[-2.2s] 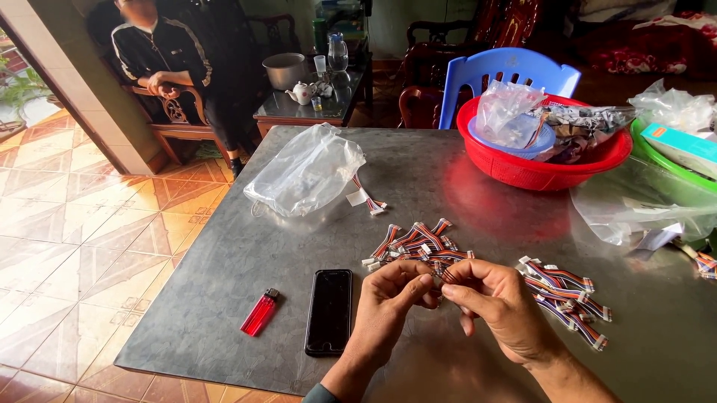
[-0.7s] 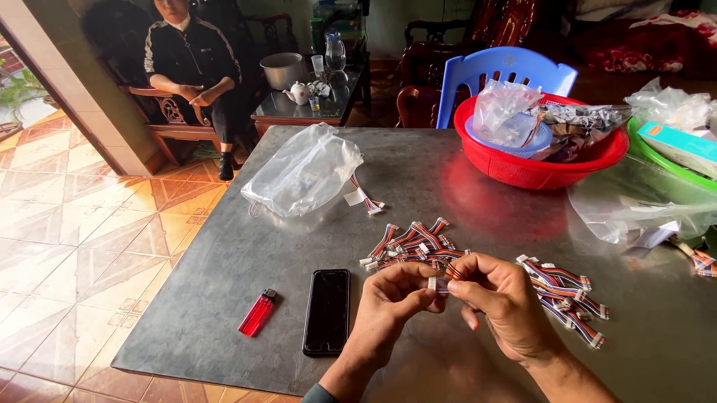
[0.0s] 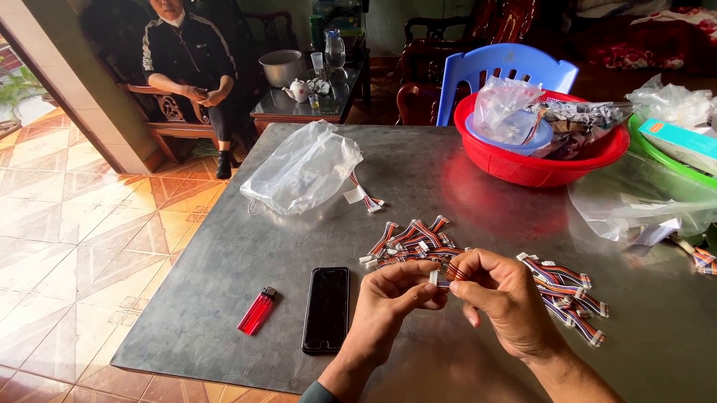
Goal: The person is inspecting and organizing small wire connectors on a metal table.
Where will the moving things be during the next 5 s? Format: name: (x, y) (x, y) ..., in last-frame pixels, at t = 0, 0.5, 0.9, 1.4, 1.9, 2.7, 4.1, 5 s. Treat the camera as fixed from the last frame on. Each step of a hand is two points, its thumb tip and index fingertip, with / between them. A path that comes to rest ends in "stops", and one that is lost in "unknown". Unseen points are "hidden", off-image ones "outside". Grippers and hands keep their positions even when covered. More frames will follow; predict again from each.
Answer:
left hand: (437, 287)/(440, 268) (436, 287)/(440, 268) (433, 284)/(436, 267) (431, 288)/(434, 271) (437, 280)/(435, 287) (437, 288)/(440, 269) (434, 287)/(436, 272) (432, 279)/(436, 278)

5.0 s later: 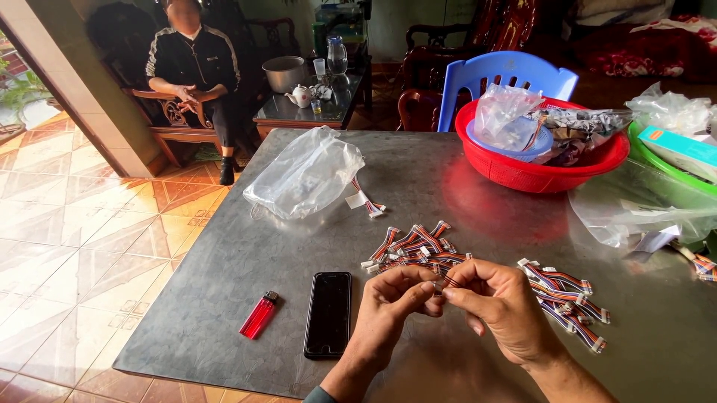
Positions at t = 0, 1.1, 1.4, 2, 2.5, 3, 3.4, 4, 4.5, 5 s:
right hand: (446, 291)/(444, 296) (454, 289)/(459, 297) (451, 287)/(453, 296) (445, 291)/(442, 291) (444, 288)/(443, 294) (446, 292)/(441, 295) (443, 289)/(443, 298) (456, 290)/(465, 297) stops

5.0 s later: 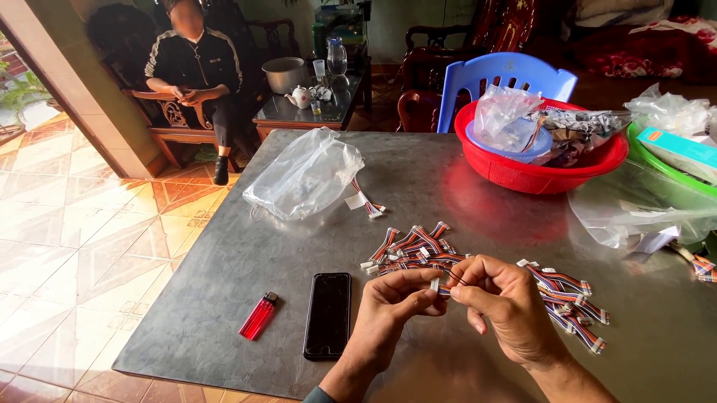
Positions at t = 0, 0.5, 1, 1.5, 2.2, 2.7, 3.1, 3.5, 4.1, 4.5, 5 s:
left hand: (436, 291)/(444, 275) (433, 290)/(442, 276) (431, 291)/(438, 280) (435, 292)/(439, 284) (435, 291)/(444, 277) (434, 291)/(443, 277) (434, 293)/(443, 278) (434, 293)/(443, 278) (435, 284)/(438, 290) (433, 291)/(441, 288) (433, 289)/(445, 278)
right hand: (455, 290)/(467, 301) (450, 287)/(447, 292) (447, 291)/(450, 297) (455, 287)/(457, 297) (455, 290)/(464, 299) (452, 289)/(458, 298) (453, 288)/(453, 295) (450, 288)/(451, 295) (447, 289)/(447, 298) (456, 287)/(458, 298) (456, 288)/(464, 301)

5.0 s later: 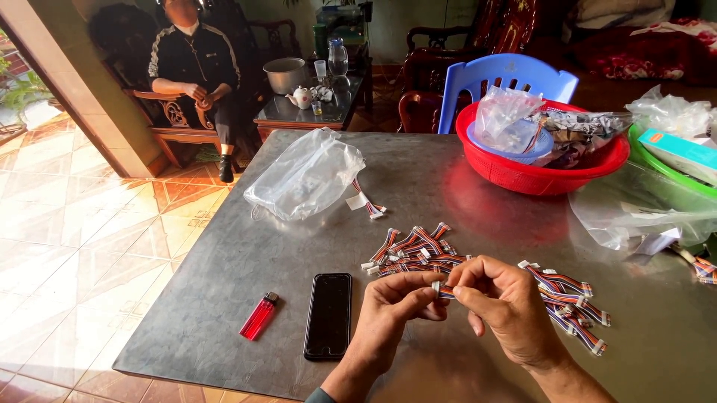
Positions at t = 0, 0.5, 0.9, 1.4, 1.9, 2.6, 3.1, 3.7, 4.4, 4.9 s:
multicolored wire harness with white plug: (447, 292) (447, 292) (445, 291) (444, 288) (501, 273) hidden hidden hidden hidden hidden
multicolored wire harness with white plug: hidden hidden hidden (451, 260) (451, 260) (452, 258) (446, 274) (442, 273) (454, 277) (440, 306)
left hand: (433, 290)/(446, 279) (434, 291)/(444, 279) (434, 290)/(446, 278) (431, 286)/(440, 274) (435, 314)/(431, 292) (422, 300)/(413, 309) (420, 302)/(413, 316) (448, 303)/(441, 314) (448, 309)/(446, 321) (441, 296)/(437, 294)
right hand: (457, 289)/(465, 302) (456, 289)/(464, 301) (454, 287)/(455, 298) (448, 293)/(456, 306) (496, 278)/(503, 288) (469, 264)/(460, 251) (460, 286)/(455, 287) (442, 293)/(440, 297) (442, 293)/(447, 304) (433, 305)/(456, 322)

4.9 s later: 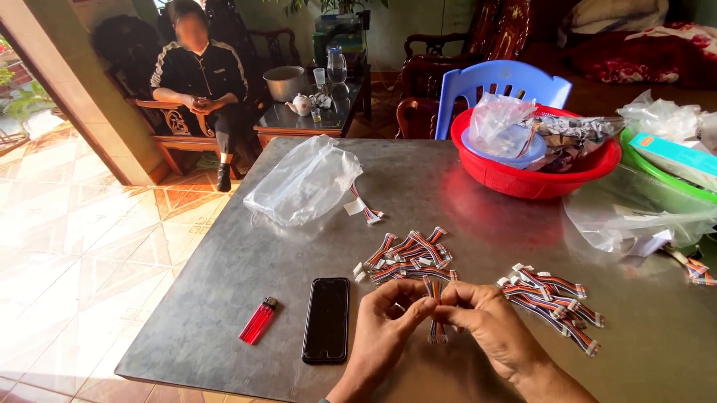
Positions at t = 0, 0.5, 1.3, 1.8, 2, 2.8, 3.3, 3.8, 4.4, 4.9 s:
multicolored wire harness with white plug: (435, 309) (448, 287) (455, 302) (432, 282) (436, 283) (435, 284) (470, 276) (475, 282) (474, 283) (463, 281)
left hand: (436, 299)/(432, 297) (446, 314)/(443, 321) (462, 329)/(445, 341) (443, 309)/(428, 313) (442, 309)/(433, 314) (429, 297)/(437, 304) (378, 291)/(377, 265) (404, 300)/(391, 299) (400, 303)/(393, 305) (426, 288)/(432, 284)
right hand: (429, 308)/(451, 324) (435, 294)/(446, 309) (451, 285)/(469, 293) (449, 282)/(437, 278) (431, 303)/(434, 308) (444, 282)/(441, 298) (463, 269)/(461, 270) (461, 274)/(461, 274) (458, 281)/(462, 285) (450, 291)/(455, 295)

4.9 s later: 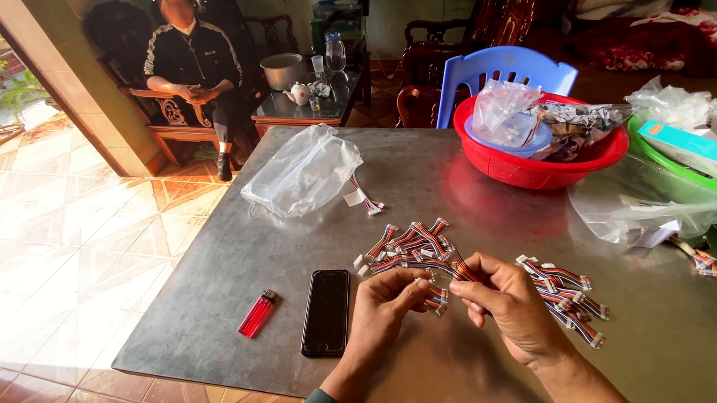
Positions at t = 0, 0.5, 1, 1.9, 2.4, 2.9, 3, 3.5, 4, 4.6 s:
multicolored wire harness with white plug: (466, 275) (462, 278) (461, 281) (456, 285) (444, 289) (445, 286) (445, 286) (447, 284) (452, 281) (455, 279)
left hand: (428, 282)/(433, 278) (426, 284)/(426, 269) (428, 289)/(434, 266) (431, 292)/(437, 271) (432, 291)/(433, 279) (431, 287)/(432, 283) (431, 288)/(433, 282) (432, 283)/(431, 291) (434, 284)/(436, 292) (434, 295)/(439, 277)
right hand: (453, 285)/(457, 289) (449, 290)/(455, 298) (449, 293)/(442, 290) (442, 293)/(434, 286) (436, 296)/(433, 297) (439, 293)/(435, 291) (440, 293)/(435, 297) (440, 293)/(439, 295) (442, 291)/(445, 292) (451, 291)/(450, 294)

